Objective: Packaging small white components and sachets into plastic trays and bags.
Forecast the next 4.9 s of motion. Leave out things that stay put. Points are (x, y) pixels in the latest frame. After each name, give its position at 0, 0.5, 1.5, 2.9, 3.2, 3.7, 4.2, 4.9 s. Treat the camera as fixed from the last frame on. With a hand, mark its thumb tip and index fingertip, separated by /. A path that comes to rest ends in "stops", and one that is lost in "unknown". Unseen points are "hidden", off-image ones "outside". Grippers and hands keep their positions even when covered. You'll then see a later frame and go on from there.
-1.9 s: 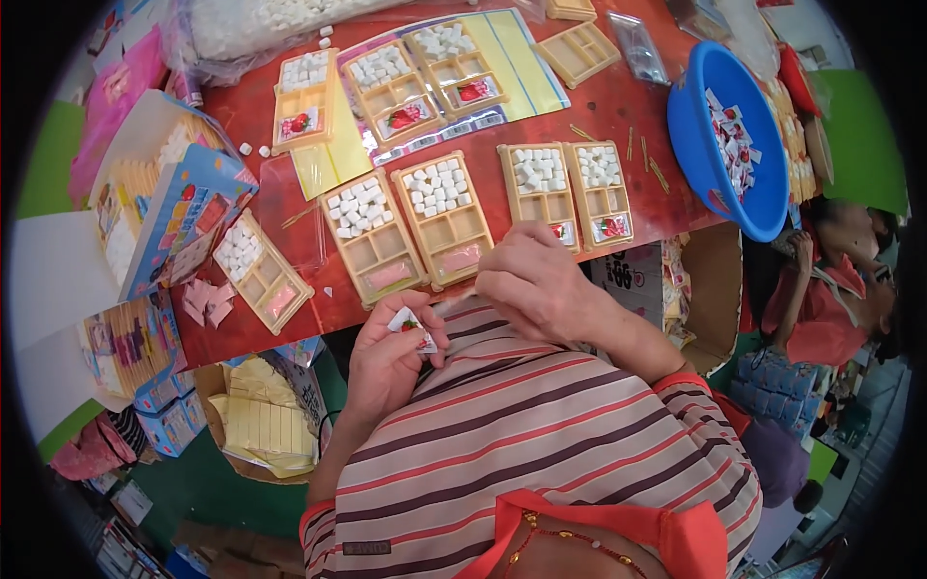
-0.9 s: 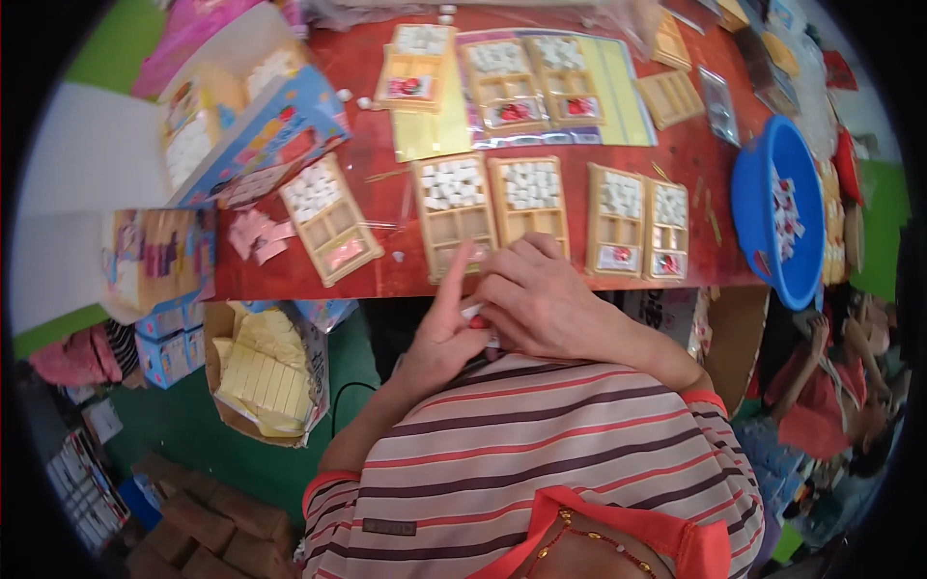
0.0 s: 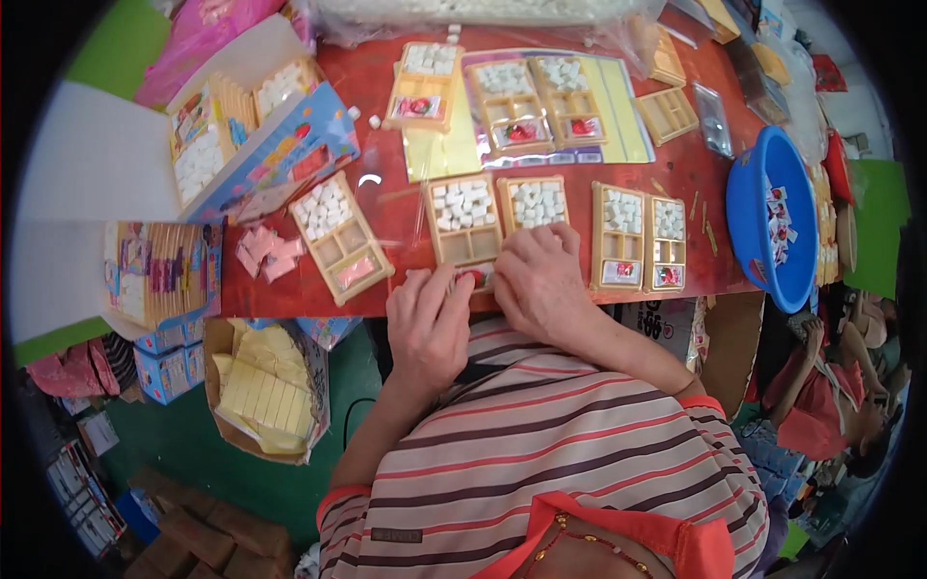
strawberry sachet: hidden hidden (782, 200) (346, 284) (347, 280) stops
strawberry sachet: hidden hidden hidden (310, 336) (319, 335) (448, 321) (774, 247) hidden
left hand: (460, 310)/(463, 281) (449, 312)/(450, 281) (494, 294)/(505, 255) (317, 338)/(314, 323) (322, 339)/(321, 322) (460, 331)/(446, 269) (599, 335)/(616, 324) (597, 333)/(617, 326)
right hand: (501, 281)/(506, 275) (737, 182)/(739, 182) (784, 190)/(782, 189) (381, 282)/(359, 279) (395, 292)/(366, 278) (469, 328)/(470, 314) (781, 268)/(781, 266) (581, 346)/(575, 350)

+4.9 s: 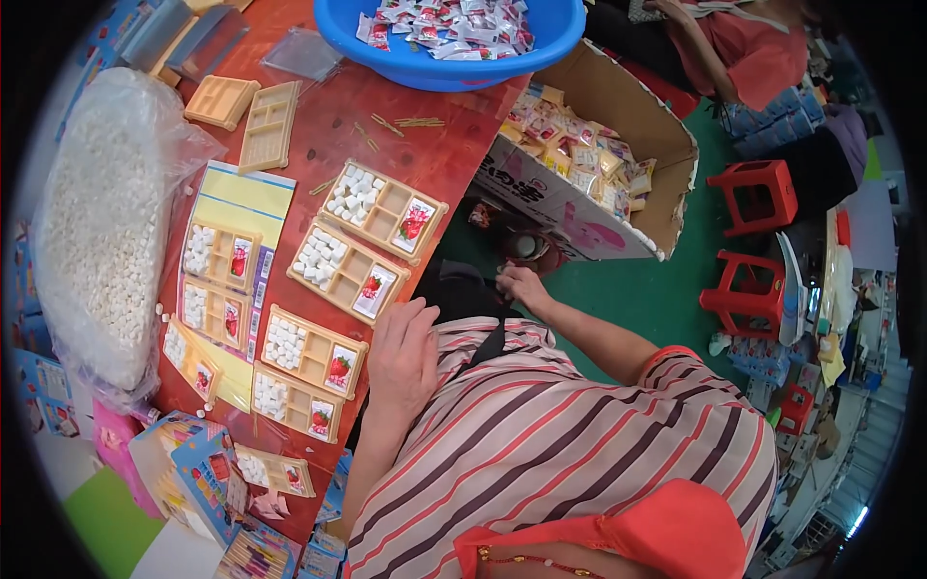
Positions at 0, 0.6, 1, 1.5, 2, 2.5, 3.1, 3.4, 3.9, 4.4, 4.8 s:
clear plastic lid: hidden hidden hidden hidden hidden hidden hidden hidden hidden (297, 41) (203, 224)
left hand: (429, 333)/(433, 311) (435, 333)/(440, 310) (414, 329)/(401, 288) (397, 302)/(361, 261) (378, 301)/(339, 254) (308, 339)/(275, 301) (325, 370)/(305, 336) (333, 371)/(315, 341) (341, 366)/(324, 336) (339, 364)/(319, 333) (254, 319)/(235, 288)
right hand: (498, 280)/(500, 285) (514, 291)/(516, 287) (435, 239)/(436, 186) (383, 252)/(357, 196) (368, 259)/(339, 197) (335, 280)/(303, 238) (322, 87)/(314, 83) (299, 94)/(299, 75) (301, 91)/(289, 71) (307, 66)/(294, 34) (242, 209)/(202, 162)

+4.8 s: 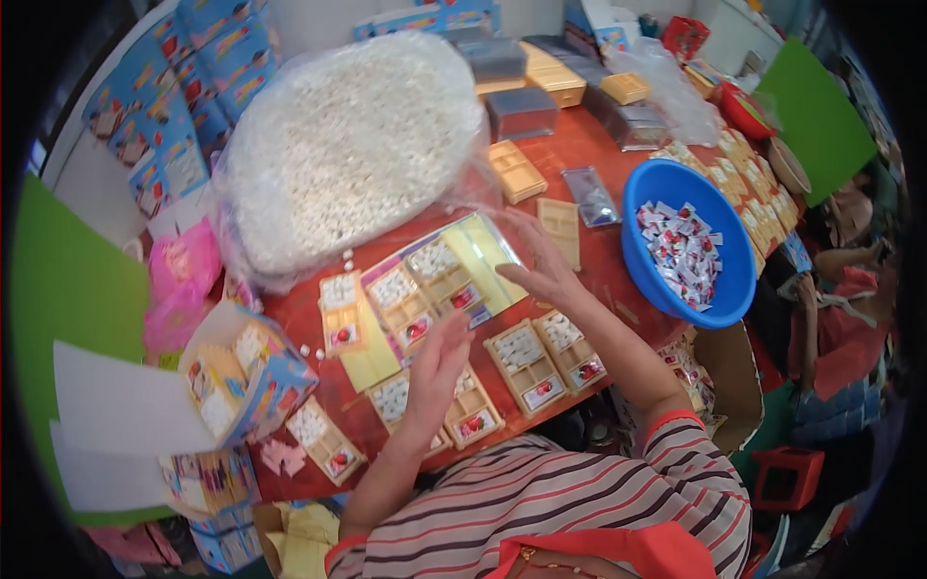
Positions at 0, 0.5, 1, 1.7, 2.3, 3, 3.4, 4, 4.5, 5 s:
stack of clear plastic lids: (591, 197) (591, 197) (591, 197) (591, 197) (590, 190) (590, 184) (565, 184) (565, 162) (453, 230) (406, 317)
clear plastic lid: (485, 261) (454, 327) (443, 280) stops
left hand: (464, 347)/(460, 315) (444, 342)/(453, 332) (411, 351)/(414, 333) (425, 270)/(428, 247) (462, 285)/(449, 253) (457, 288)/(448, 259) (471, 278)/(467, 243) (505, 294)/(501, 253) (472, 256)/(433, 209) (412, 315)/(407, 274)
right hand: (500, 272)/(500, 216) (469, 362)/(451, 309) (433, 284)/(429, 248) (431, 290)/(442, 244) (557, 202)/(573, 178) (570, 194)/(593, 169) (571, 182)/(594, 156) (585, 168)/(586, 172) (465, 242)/(465, 252) (425, 298)/(428, 300)

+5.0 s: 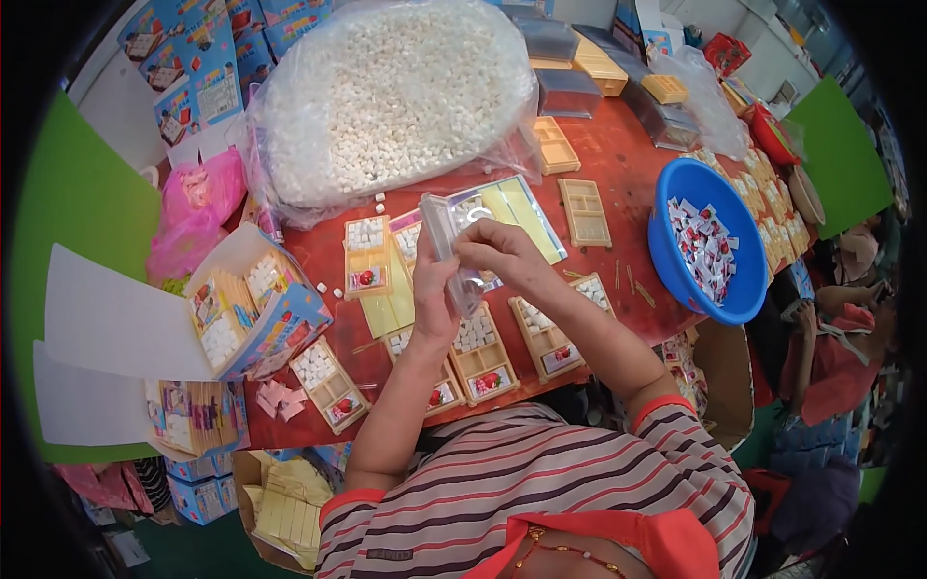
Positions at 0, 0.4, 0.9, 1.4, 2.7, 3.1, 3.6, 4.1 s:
stack of clear plastic lids: (450, 255) (434, 287) (435, 290) (445, 298) (375, 372) (353, 380) stops
clear plastic lid: hidden hidden hidden hidden (416, 247) (435, 258) stops
left hand: (449, 259)/(445, 221) (445, 288)/(438, 241) (440, 293)/(438, 252) (444, 294)/(453, 267) (379, 375)/(387, 332) (358, 387)/(376, 345) stops
right hand: (464, 244)/(465, 248) (443, 269)/(441, 280) (442, 275)/(439, 284) (443, 283)/(442, 292) (449, 249)/(449, 243) (448, 238)/(450, 223) (414, 282)/(411, 239) (420, 274)/(414, 230)

